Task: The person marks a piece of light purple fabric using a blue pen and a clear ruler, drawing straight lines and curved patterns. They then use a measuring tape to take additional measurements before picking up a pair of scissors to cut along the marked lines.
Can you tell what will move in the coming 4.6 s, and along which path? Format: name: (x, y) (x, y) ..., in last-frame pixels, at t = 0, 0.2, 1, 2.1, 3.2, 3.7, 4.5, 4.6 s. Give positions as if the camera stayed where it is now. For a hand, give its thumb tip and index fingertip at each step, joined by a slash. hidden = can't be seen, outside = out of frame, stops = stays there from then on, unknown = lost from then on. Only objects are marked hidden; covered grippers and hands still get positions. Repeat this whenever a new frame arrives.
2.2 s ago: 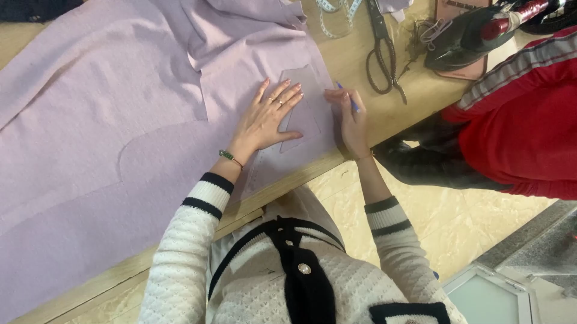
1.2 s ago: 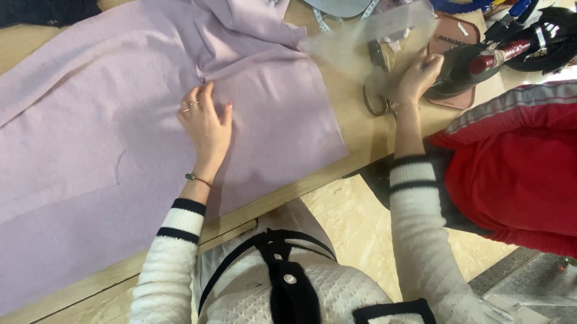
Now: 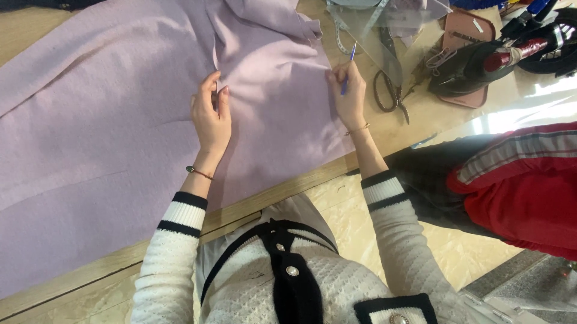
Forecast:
light purple fabric: (158, 121) (158, 122) (153, 129) (149, 130) (158, 125) stops
blue pen: (348, 70) (345, 71) (304, 105) (391, 32) (302, 159) (337, 54) (398, 134) (400, 144)
clear triangular set square: (374, 31) (374, 31) (374, 31) (394, 11) (301, 130) (298, 134) (302, 128) (302, 128)
left hand: (225, 89)/(218, 75) (222, 87)/(216, 72) (296, 150)/(289, 122) (149, 192)/(119, 174) (276, 166)/(269, 134) (287, 182)/(274, 140) (295, 176)/(276, 140) (296, 176)/(277, 140)
right hand: (328, 74)/(340, 80) (326, 72)/(338, 79) (285, 117)/(295, 113) (368, 57)/(376, 53) (291, 176)/(296, 167) (318, 63)/(330, 59) (385, 126)/(392, 129) (384, 140)/(390, 144)

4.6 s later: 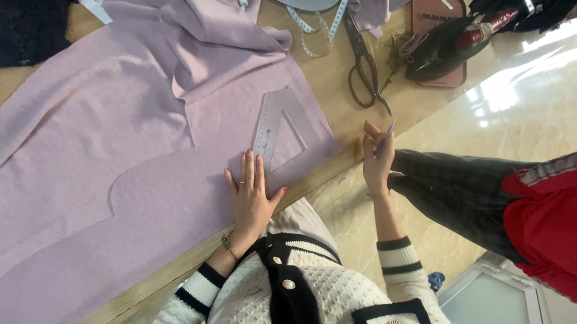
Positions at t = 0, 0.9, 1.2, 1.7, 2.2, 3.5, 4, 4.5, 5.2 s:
blue pen: (383, 141) (378, 150) (388, 149) (326, 104) (317, 90) (303, 53) (372, 50) hidden hidden
clear triangular set square: (283, 142) (286, 139) (286, 139) (287, 141) (287, 138) (287, 140) (284, 144) (273, 130) (71, 111)
left hand: (286, 189)/(260, 157) (279, 184)/(259, 155) (261, 178)/(253, 154) (300, 142)/(296, 117) (314, 143)/(297, 106) (316, 144)/(296, 105) (276, 172)/(250, 157) (256, 170)/(243, 174) (50, 133)/(25, 128)
right hand: (367, 138)/(374, 142) (374, 143)/(371, 143) (393, 149)/(371, 138) (333, 104)/(325, 97) (321, 89)/(313, 85) (310, 54)/(298, 55) (361, 59)/(370, 44) (339, 37)/(343, 24) outside

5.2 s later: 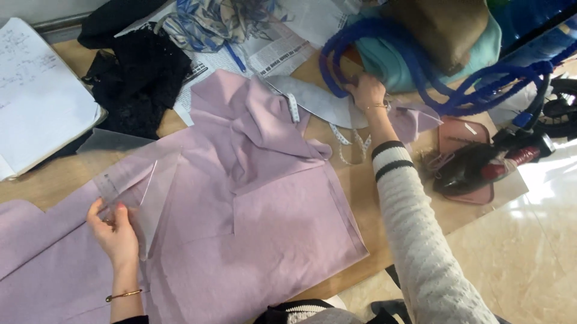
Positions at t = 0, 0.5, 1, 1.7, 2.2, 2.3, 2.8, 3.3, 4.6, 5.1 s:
blue pen: hidden hidden (206, 309) outside (319, 321) (337, 304) (323, 280) (324, 279) outside outside
long clear ruler with red markings: hidden (304, 32) (116, 308) (209, 311) (212, 306) (212, 307) (211, 307) (208, 308) (197, 315) (203, 308)
left hand: (120, 208)/(103, 202) (135, 225)/(114, 217) outside/(59, 295) (235, 298)/(221, 297) (243, 294)/(229, 289) (243, 293)/(229, 289) (243, 289)/(238, 283) (251, 295)/(268, 284) outside outside
right hand: (345, 84)/(351, 82) (352, 71)/(353, 71) (187, 300)/(185, 288) outside/(277, 316) (318, 321)/(301, 297) (361, 303)/(320, 290) (314, 272)/(315, 275) (307, 276)/(311, 276) outside outside

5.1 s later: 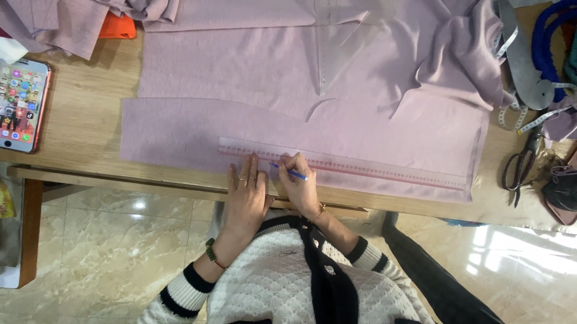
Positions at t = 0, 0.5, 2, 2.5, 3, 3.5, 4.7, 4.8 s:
blue pen: (290, 171) (296, 169) (297, 172) (298, 172) (293, 171) (292, 170) (400, 169) (543, 235)
left hand: (274, 198)/(263, 176) (273, 192)/(266, 159) (268, 190)/(263, 162) (267, 190)/(266, 163) (268, 189)/(267, 162) (268, 191)/(268, 164) (266, 162)/(258, 152) (265, 160)/(257, 151)
right hand: (279, 164)/(286, 169) (289, 165)/(294, 169) (289, 165)/(295, 169) (290, 166)/(294, 171) (287, 165)/(291, 171) (285, 165)/(290, 172) (418, 166)/(430, 168) (547, 203)/outside

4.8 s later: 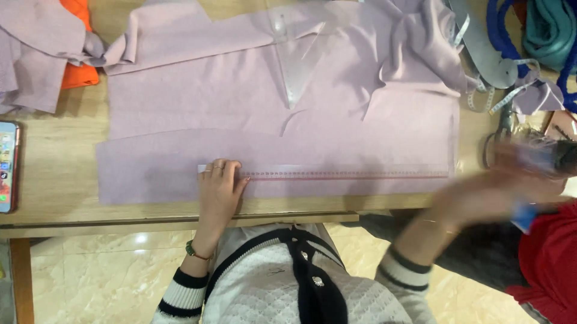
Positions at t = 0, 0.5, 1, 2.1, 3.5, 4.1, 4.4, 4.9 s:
blue pen: (525, 212) (345, 184) (324, 185) (378, 164) (427, 140) (430, 140) (429, 139) (352, 153)
long clear ruler with red markings: (325, 172) (326, 173) (325, 172) (329, 131) (324, 133) (325, 132) (326, 132) (335, 127)
left hand: (247, 178)/(238, 171) (244, 181)/(232, 166) (242, 178)/(232, 165) (249, 133)/(232, 129) (239, 132)/(223, 127) (240, 133)/(223, 128) (242, 132)/(225, 127) (248, 129)/(233, 122)
right hand: (523, 180)/(555, 184) (339, 173)/(327, 163) (315, 177)/(307, 171) (371, 155)/(366, 144) (420, 133)/(418, 138) (423, 134)/(421, 140) (423, 134)/(423, 144) (340, 150)/(342, 153)

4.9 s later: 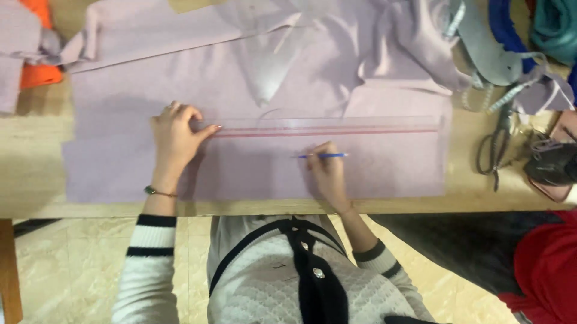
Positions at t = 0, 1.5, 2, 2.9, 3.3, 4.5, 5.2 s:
blue pen: (323, 156) (269, 159) (351, 210) (433, 244) (373, 265) (429, 238) (406, 139)
long clear ruler with red markings: (308, 127) (302, 127) (312, 127) (467, 132) (370, 213) (382, 201) (378, 198)
left hand: (216, 129)/(198, 121) (211, 130)/(197, 121) (212, 131)/(201, 127) (370, 208)/(374, 197) (371, 162)/(369, 142) (384, 171)/(384, 129) (379, 171)/(382, 129)
right hand: (311, 153)/(312, 156) (256, 155)/(255, 161) (348, 197)/(332, 200) (431, 221)/(433, 243) (369, 241)/(372, 256) (437, 220)/(420, 206) (397, 130)/(397, 134)

